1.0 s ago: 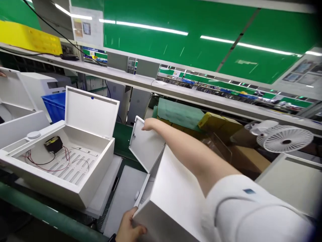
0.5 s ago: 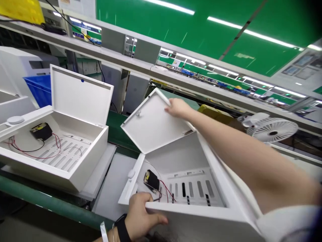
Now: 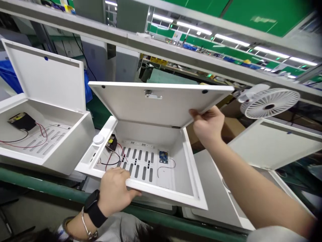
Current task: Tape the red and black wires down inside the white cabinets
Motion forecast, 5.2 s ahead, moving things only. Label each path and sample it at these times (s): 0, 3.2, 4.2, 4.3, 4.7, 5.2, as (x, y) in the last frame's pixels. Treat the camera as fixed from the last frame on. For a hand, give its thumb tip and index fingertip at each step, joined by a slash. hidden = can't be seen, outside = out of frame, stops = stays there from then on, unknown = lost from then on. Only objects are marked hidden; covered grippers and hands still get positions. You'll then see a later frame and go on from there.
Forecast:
right hand: (191, 110)/(194, 110) (152, 171)/(149, 173) (143, 168)/(140, 170) (142, 168)/(140, 169) (144, 169)/(141, 170) (149, 170)/(147, 170)

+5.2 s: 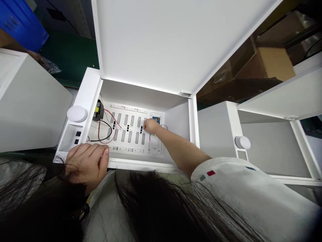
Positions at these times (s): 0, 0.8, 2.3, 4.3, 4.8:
white cabinet with latched lid: (137, 123) (136, 123) (136, 123) (150, 121) (141, 124)
right hand: (147, 130)/(145, 130) (142, 129)/(139, 129) (137, 129)/(141, 125) (164, 162)/(167, 168) (163, 159)/(165, 163)

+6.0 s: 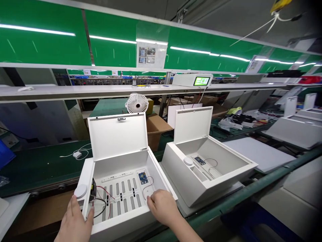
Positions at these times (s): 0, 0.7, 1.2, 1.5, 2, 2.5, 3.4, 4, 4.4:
white cabinet with latched lid: (123, 192) (124, 186) (138, 181) (149, 180) (157, 170) stops
white cabinet with hole in lid: outside outside outside outside outside (24, 211) (30, 204) stops
red and black wires: hidden hidden hidden hidden outside outside outside (12, 219) (7, 221)
left hand: (91, 204)/(74, 196) (94, 202)/(86, 187) (111, 201)/(105, 184) (102, 206)/(105, 190) outside outside (1, 204)/(11, 199) (18, 198)/(19, 196) (17, 197)/(16, 198)
right hand: (150, 196)/(154, 205) (155, 190)/(159, 196) (165, 184)/(164, 188) (134, 198)/(133, 190) (45, 225)/(33, 222) outside/(24, 232) (34, 204)/(38, 202) (51, 207)/(52, 206) (52, 202)/(51, 205)

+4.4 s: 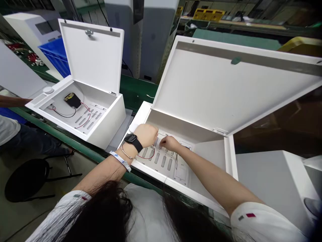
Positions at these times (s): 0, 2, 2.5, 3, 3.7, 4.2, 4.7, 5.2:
white cabinet with hole in lid: (179, 155) (171, 150) (169, 149) stops
red and black wires: (150, 149) (145, 145) stops
left hand: (160, 135)/(155, 134) (128, 145)/(124, 134) (127, 145)/(125, 136) stops
right hand: (161, 145)/(160, 146) (194, 159)/(193, 159) (193, 159)/(192, 159) unknown

